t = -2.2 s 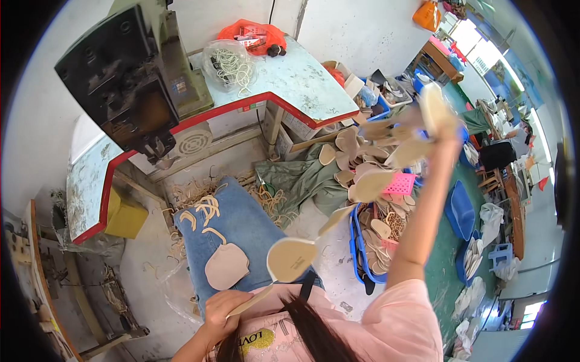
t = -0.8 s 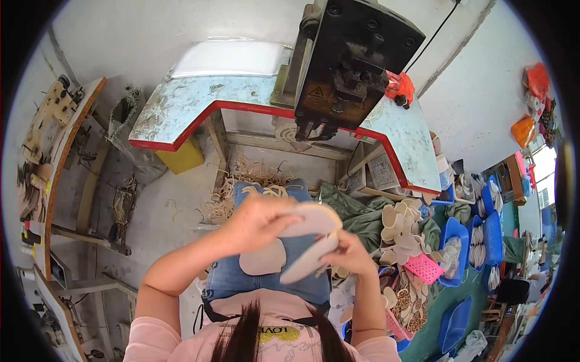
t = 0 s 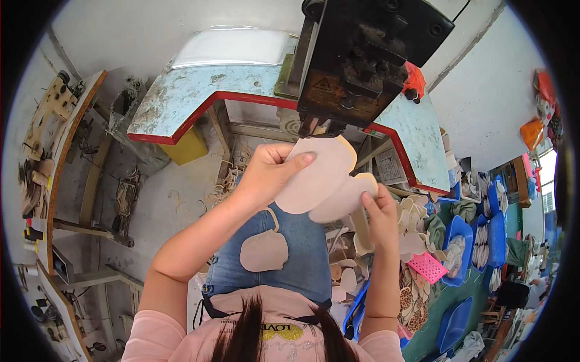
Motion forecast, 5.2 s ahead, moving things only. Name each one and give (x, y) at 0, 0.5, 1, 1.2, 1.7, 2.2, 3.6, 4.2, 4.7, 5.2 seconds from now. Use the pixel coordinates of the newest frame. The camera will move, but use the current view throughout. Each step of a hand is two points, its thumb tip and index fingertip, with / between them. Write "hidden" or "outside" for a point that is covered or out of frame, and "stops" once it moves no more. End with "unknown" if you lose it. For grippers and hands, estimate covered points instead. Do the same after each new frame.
beige shoe piece: (314, 174) (290, 174) (293, 177) (304, 176) (266, 149) (263, 252) (263, 252) (263, 252) hidden hidden
beige shoe piece: (344, 199) (336, 209) (359, 171) (360, 159) (337, 166) (320, 168) (312, 176) (275, 209) (262, 251) (262, 251)
beige shoe piece: (361, 229) (370, 219) (382, 205) (388, 183) (371, 182) (337, 205) (362, 157) (340, 174) (305, 161) (298, 180)
beige shoe piece: hidden hidden hidden hidden hidden hidden hidden (372, 197) (311, 200) (350, 203)
left hand: (311, 155)/(316, 158) (289, 156)/(292, 157) (274, 166)/(279, 163) (284, 178)/(290, 168) (242, 135)/(247, 127) (273, 216)/(273, 204) (293, 183)/(298, 171) (266, 195)/(271, 186) (295, 157)/(298, 159) (294, 162)/(299, 162)
right hand: (363, 194)/(359, 187) (352, 193)/(353, 190) (364, 140)/(362, 138) (360, 118)/(354, 111) (345, 126)/(342, 121) (339, 147)/(345, 150) (355, 116)/(352, 109) (341, 135)/(341, 131) (325, 152)/(330, 157) (355, 183)/(353, 179)

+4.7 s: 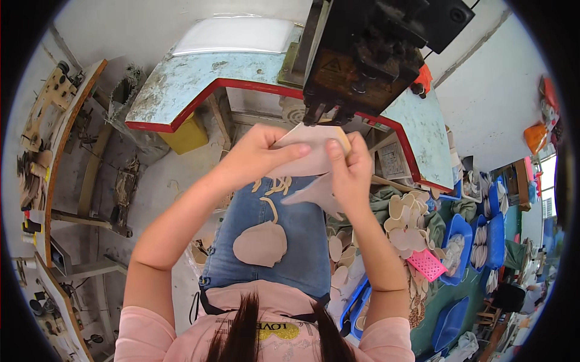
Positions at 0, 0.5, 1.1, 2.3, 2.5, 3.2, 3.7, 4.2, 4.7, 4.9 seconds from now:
beige shoe piece: (308, 151) (300, 170) (316, 165) (261, 243) (261, 243) (261, 243) (261, 243) hidden hidden hidden
beige shoe piece: (314, 192) (355, 196) (367, 148) (304, 155) (287, 158) (300, 164) (286, 155) (264, 245) stops
beige shoe piece: hidden hidden hidden (315, 191) (314, 197) (366, 156) (355, 148) (325, 160) (304, 164) (298, 159)
beige shoe piece: hidden hidden hidden hidden hidden hidden hidden (350, 196) (310, 210) (323, 205)
left hand: (298, 146)/(301, 149) (297, 151)/(302, 152) (295, 174)/(302, 166) (298, 141)/(300, 149) (291, 139)/(293, 144) (281, 163)/(287, 158) (259, 151)/(264, 142) (265, 234)/(269, 225) (317, 153)/(319, 160) (310, 146)/(312, 151)
right hand: (330, 141)/(334, 147) (360, 176)/(358, 172) (362, 103)/(357, 96) (326, 141)/(333, 148) (306, 178)/(303, 164) (362, 119)/(361, 114) (352, 103)/(350, 97) (340, 131)/(345, 124) (338, 139)/(342, 148) (327, 147)/(329, 147)

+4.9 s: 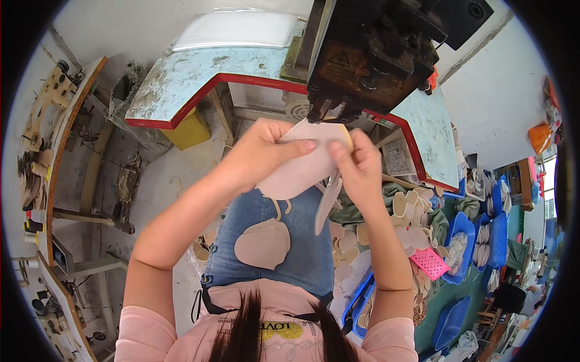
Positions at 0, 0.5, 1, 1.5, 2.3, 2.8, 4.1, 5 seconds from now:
beige shoe piece: (304, 160) (317, 169) (323, 165) (272, 140) (264, 243) (264, 243) hidden hidden
beige shoe piece: (327, 205) (365, 192) (376, 150) (354, 157) (293, 158) (311, 171) (264, 246) (267, 242)
beige shoe piece: hidden hidden hidden hidden (327, 199) (380, 184) (333, 160) (309, 172)
beige shoe piece: hidden hidden hidden hidden hidden hidden (358, 199) (376, 186)
left hand: (315, 144)/(316, 149) (302, 153)/(309, 148) (296, 171)/(301, 162) (252, 130)/(256, 123) (305, 136)/(306, 142) (299, 150)/(303, 151) (271, 228)/(273, 219) (301, 153)/(306, 149)
right hand: (332, 145)/(334, 145) (372, 168)/(369, 163) (369, 105)/(365, 98) (357, 112)/(354, 102) (318, 155)/(319, 145) (385, 155)/(384, 152) (352, 132)/(358, 131) (376, 160)/(376, 155)

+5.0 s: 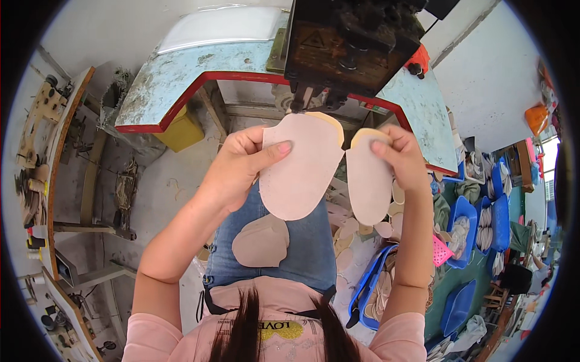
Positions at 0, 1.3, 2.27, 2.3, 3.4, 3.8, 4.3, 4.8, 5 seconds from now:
beige shoe piece: (300, 166) (264, 243) (260, 243) (260, 243) (260, 243) hidden hidden hidden hidden
beige shoe piece: (370, 176) (321, 154) (295, 166) (296, 167) (267, 200) (258, 243) stops
beige shoe piece: hidden (357, 188) (364, 176) (368, 173) (340, 155) (293, 151) (276, 157) (288, 161) (309, 160)
beige shoe piece: hidden hidden hidden hidden (384, 178) (318, 190) (316, 202) (369, 149) (371, 133)
left hand: (289, 146)/(296, 142) (269, 231)/(273, 220) (285, 140)/(293, 136) (284, 141)/(292, 138) (260, 181)/(268, 172) (269, 158)/(273, 156) (286, 132)/(291, 136) (272, 147)/(276, 147) (287, 165)/(295, 153)
right hand: (370, 148)/(370, 143) (336, 117)/(345, 116) (370, 147)/(373, 144) (371, 142)/(374, 140) (346, 109)/(349, 109) (328, 129)/(336, 134) (331, 192)/(325, 181) (370, 109)/(369, 111) (362, 79)/(360, 78)

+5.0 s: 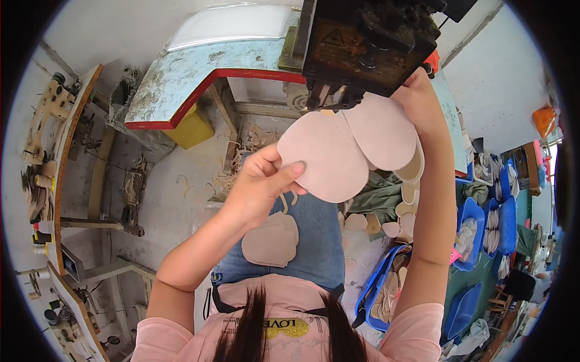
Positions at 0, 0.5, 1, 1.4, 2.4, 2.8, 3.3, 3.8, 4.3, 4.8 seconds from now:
beige shoe piece: (324, 156) (268, 131) (267, 240) (267, 240) (267, 240) (267, 240) (267, 240) (267, 240) hidden hidden
beige shoe piece: (382, 131) (360, 141) (325, 149) (286, 149) (314, 160) (319, 157) (329, 155) (286, 148) (271, 241) (272, 240)
chain of linked beige shoe pieces: (411, 165) (399, 160) (355, 195) (311, 192) (387, 166) (382, 137) (383, 134) (368, 140) (335, 158) (342, 220)
left hand: (299, 162)/(307, 150) (245, 116)/(251, 107) (279, 185)/(282, 176) (297, 125)/(301, 130) (296, 140)/(299, 142) (293, 165)/(300, 152) (306, 171)/(314, 157) (251, 141)/(258, 133) (277, 233)/(284, 224) (276, 225)/(268, 215)
right hand: (373, 77)/(371, 76) (360, 87)/(363, 89) (350, 124)/(357, 128) (321, 176)/(319, 162) (390, 127)/(392, 128) (373, 76)/(372, 73) (375, 78)/(372, 75) (368, 85)/(360, 75) (352, 116)/(356, 114) (339, 185)/(343, 186)

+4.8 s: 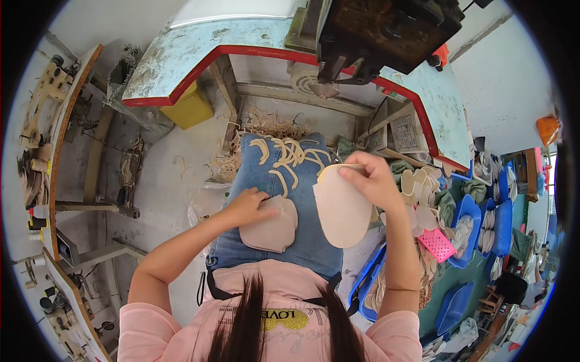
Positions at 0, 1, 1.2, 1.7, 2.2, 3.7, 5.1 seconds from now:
stack of beige shoe pieces: (270, 225) (290, 232) (299, 233) (271, 212) (243, 223) (264, 247) (203, 226)
chain of linked beige shoe pieces: (343, 205) (304, 174) stops
pale rubber band: hidden hidden hidden (417, 44) (277, 189) (260, 199) hidden
left hand: (274, 209)/(266, 198) (273, 235)/(271, 209) (277, 241)/(279, 209) (251, 233)/(253, 196) (249, 231)/(240, 197) (266, 235)/(264, 215) (205, 219)/(213, 221)
right hand: (342, 169)/(346, 170) (392, 77)/(393, 76) (399, 50)/(400, 47) (426, 44)/(421, 44) (273, 193)/(272, 175) (256, 195)/(251, 174) (299, 146)/(308, 138)

